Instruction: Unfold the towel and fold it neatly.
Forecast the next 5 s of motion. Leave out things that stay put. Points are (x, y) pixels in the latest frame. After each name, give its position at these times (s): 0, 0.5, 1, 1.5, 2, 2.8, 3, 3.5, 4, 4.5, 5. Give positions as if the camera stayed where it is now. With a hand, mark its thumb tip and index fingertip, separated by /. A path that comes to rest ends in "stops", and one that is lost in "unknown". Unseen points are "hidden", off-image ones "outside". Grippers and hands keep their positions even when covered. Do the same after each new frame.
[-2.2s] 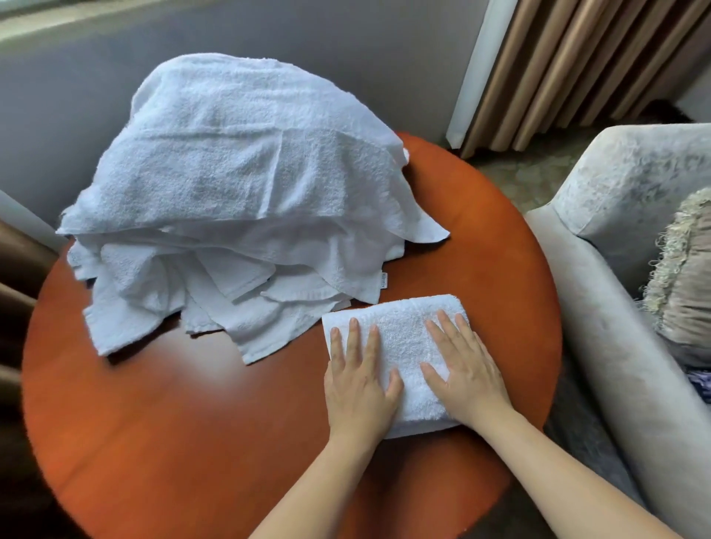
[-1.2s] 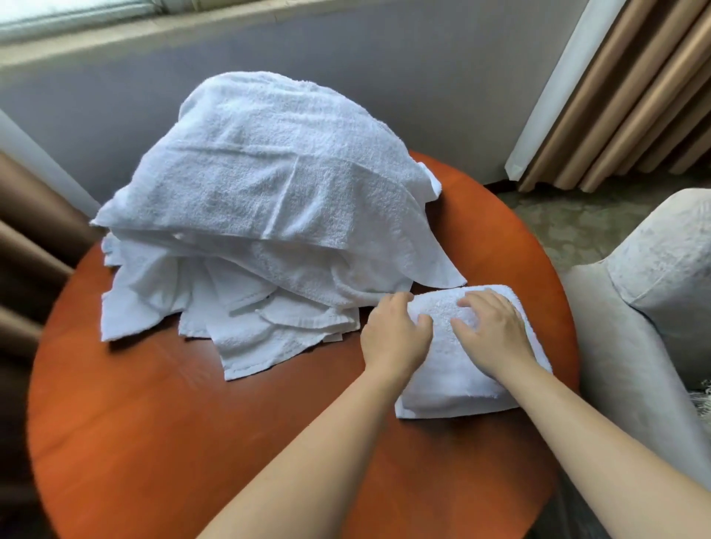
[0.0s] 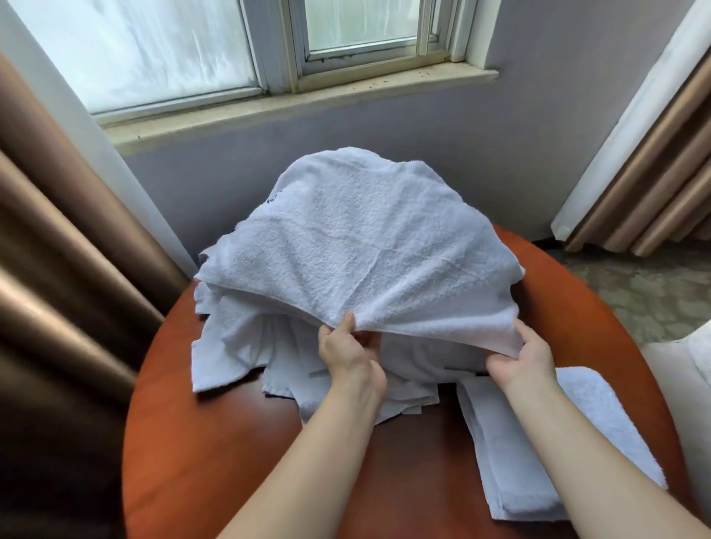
white towel with purple flower: (361, 250) (374, 278) (378, 345) (362, 411) (310, 420) (326, 352) (399, 346) (347, 339) (316, 317) (278, 319) (287, 363)
left hand: (356, 316)/(348, 316) (310, 353)/(304, 357) (309, 464)/(301, 444) outside outside/(412, 518) (560, 324)/(546, 398) (450, 249)/(404, 328) (309, 246)/(302, 276) (186, 202)/(177, 216) (181, 117)/(194, 147) (347, 300)/(343, 223)
right hand: (506, 315)/(509, 311) (565, 341)/(565, 329) (556, 439)/(556, 413) outside/(581, 506) (458, 510)/(473, 529) (485, 343)/(475, 344) (516, 325)/(493, 319) (458, 289)/(429, 277) (423, 200)/(440, 173) (297, 137)/(352, 119) (269, 110)/(296, 111)

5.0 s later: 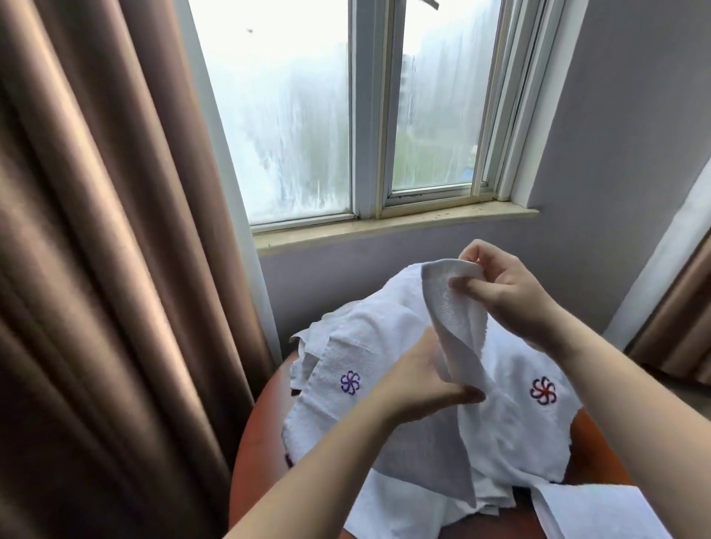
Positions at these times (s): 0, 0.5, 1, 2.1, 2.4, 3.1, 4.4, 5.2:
white towel with purple flower: (417, 433) (447, 418) (430, 428) (422, 419) (425, 409) (424, 403) (408, 414) (375, 368)
left hand: (474, 389)/(464, 334) (484, 394)/(440, 326) (430, 380)/(452, 325) (445, 290)/(428, 253) (429, 276)/(417, 217) (417, 317)/(428, 235) (366, 305)/(408, 251) (316, 208)/(322, 211)
right hand: (451, 278)/(463, 278) (469, 268)/(463, 271) (495, 294)/(490, 301) (433, 299)/(420, 299) (437, 278)/(437, 289) (485, 369)/(476, 352) (491, 371)/(511, 377) (471, 206)/(471, 203)

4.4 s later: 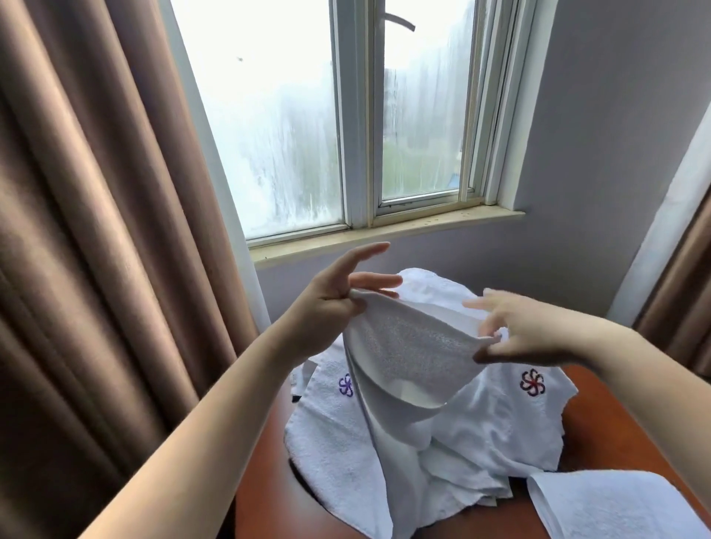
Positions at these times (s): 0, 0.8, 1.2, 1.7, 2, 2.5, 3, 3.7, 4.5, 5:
white towel with purple flower: (394, 400) (362, 359) (338, 295) (400, 256) (409, 256) (345, 245) (354, 297) (358, 428) (389, 534) (401, 493)
left hand: (353, 303)/(386, 251) (303, 218)/(308, 220) (296, 76)/(271, 72) (222, 20)/outside (280, 85)/(284, 36) outside (238, 78)/(250, 89) (307, 289)/(299, 292) (397, 493)/(402, 483) outside
right hand: (471, 359)/(488, 363) (440, 210)/(441, 207) (440, 56)/(440, 59) outside outside outside (418, 25)/(423, 39) (419, 275)/(429, 276) (456, 415)/(454, 419) (476, 469)/(470, 459)

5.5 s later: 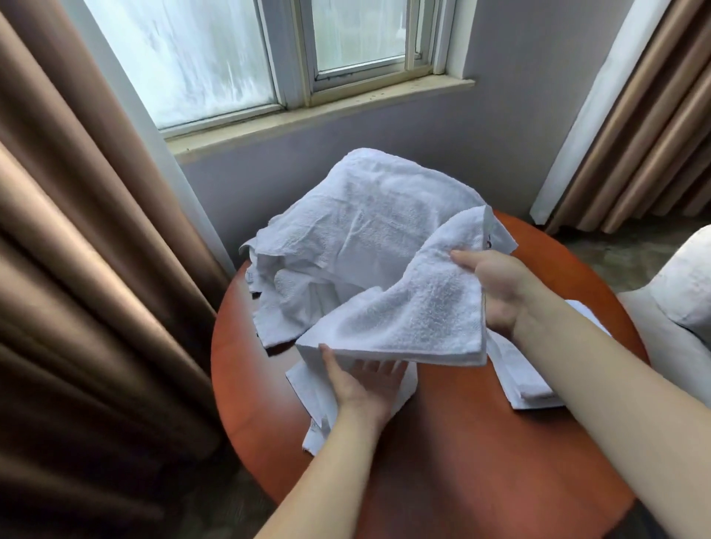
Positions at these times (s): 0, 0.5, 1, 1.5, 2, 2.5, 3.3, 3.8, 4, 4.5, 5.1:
white towel with purple flower: (389, 322) (357, 279) (409, 356) (410, 360) (390, 370) (385, 354) (422, 397) (407, 394) (410, 385) (401, 376) (379, 376)
left hand: (326, 335)/(374, 334) (289, 256)/(287, 229) (291, 342)/(311, 332) (429, 360)/(420, 345) (454, 412)/(449, 373) (330, 363)/(348, 349) (288, 400)/(283, 390) (352, 338)/(351, 314) (384, 348)/(386, 326) (387, 357)/(386, 333) (348, 344)/(347, 317)
right hand: (447, 258)/(427, 256) (486, 240)/(460, 240) (514, 311)/(497, 303) (458, 311)/(450, 308) (419, 345)/(431, 345) (421, 348)/(437, 340) (519, 337)/(525, 346) (443, 309)/(446, 322) (397, 309)/(396, 314) (406, 297)/(401, 301) (408, 321)/(407, 287)

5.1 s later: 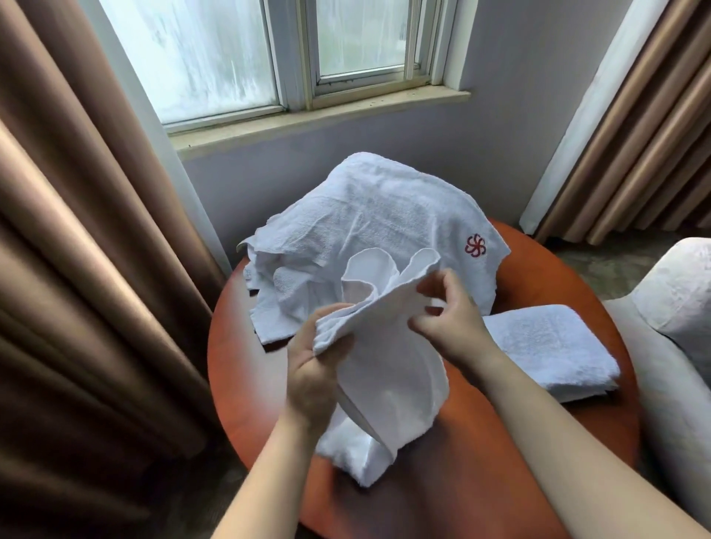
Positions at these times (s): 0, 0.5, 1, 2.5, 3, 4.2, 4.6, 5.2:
white towel with purple flower: (383, 367) (352, 392) (345, 310) (371, 416) (371, 415) (369, 421) (377, 425) (380, 427)
left hand: (357, 334)/(354, 309) (334, 344)/(360, 306) (284, 240)/(281, 218) (305, 345)/(277, 340) (346, 446)/(325, 454) (344, 524)/(344, 503) (328, 532)/(337, 517) (364, 495)/(336, 499)
right hand: (409, 316)/(410, 283) (440, 345)/(448, 344) (413, 246)/(425, 199) (390, 330)/(414, 326) (407, 419)/(429, 423) (427, 509)/(432, 479) (440, 503)/(437, 478) (445, 482)/(444, 472)

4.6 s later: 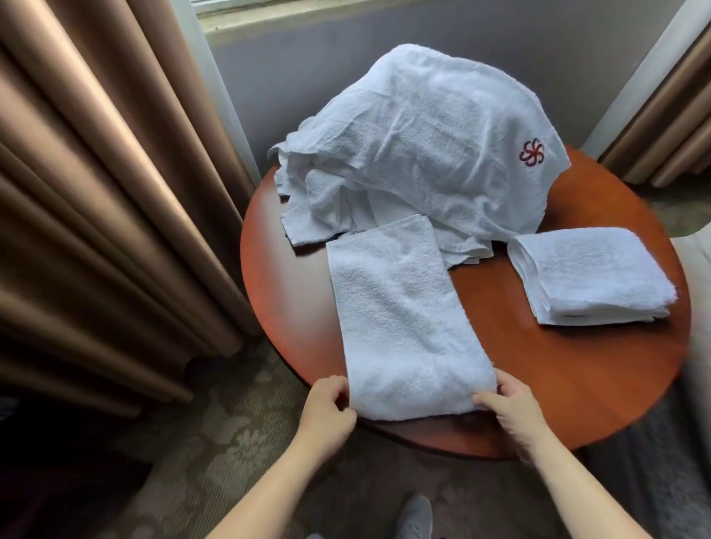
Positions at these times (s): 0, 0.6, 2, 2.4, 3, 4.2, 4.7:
white towel with purple flower: (405, 322) (408, 325) (415, 312) (414, 310) (409, 328) (406, 313) (411, 328)
left hand: (353, 407)/(361, 398) (389, 380)/(362, 382) (377, 377)/(382, 372) (394, 385)/(379, 346) (363, 333)/(358, 321) (365, 320)/(354, 323) (382, 315)/(357, 325)
right hand: (464, 392)/(462, 374) (470, 379)/(469, 373) (491, 354)/(493, 325) (474, 350)/(478, 336) (456, 369)/(451, 339) (443, 308)/(456, 316) (440, 326)/(443, 324)

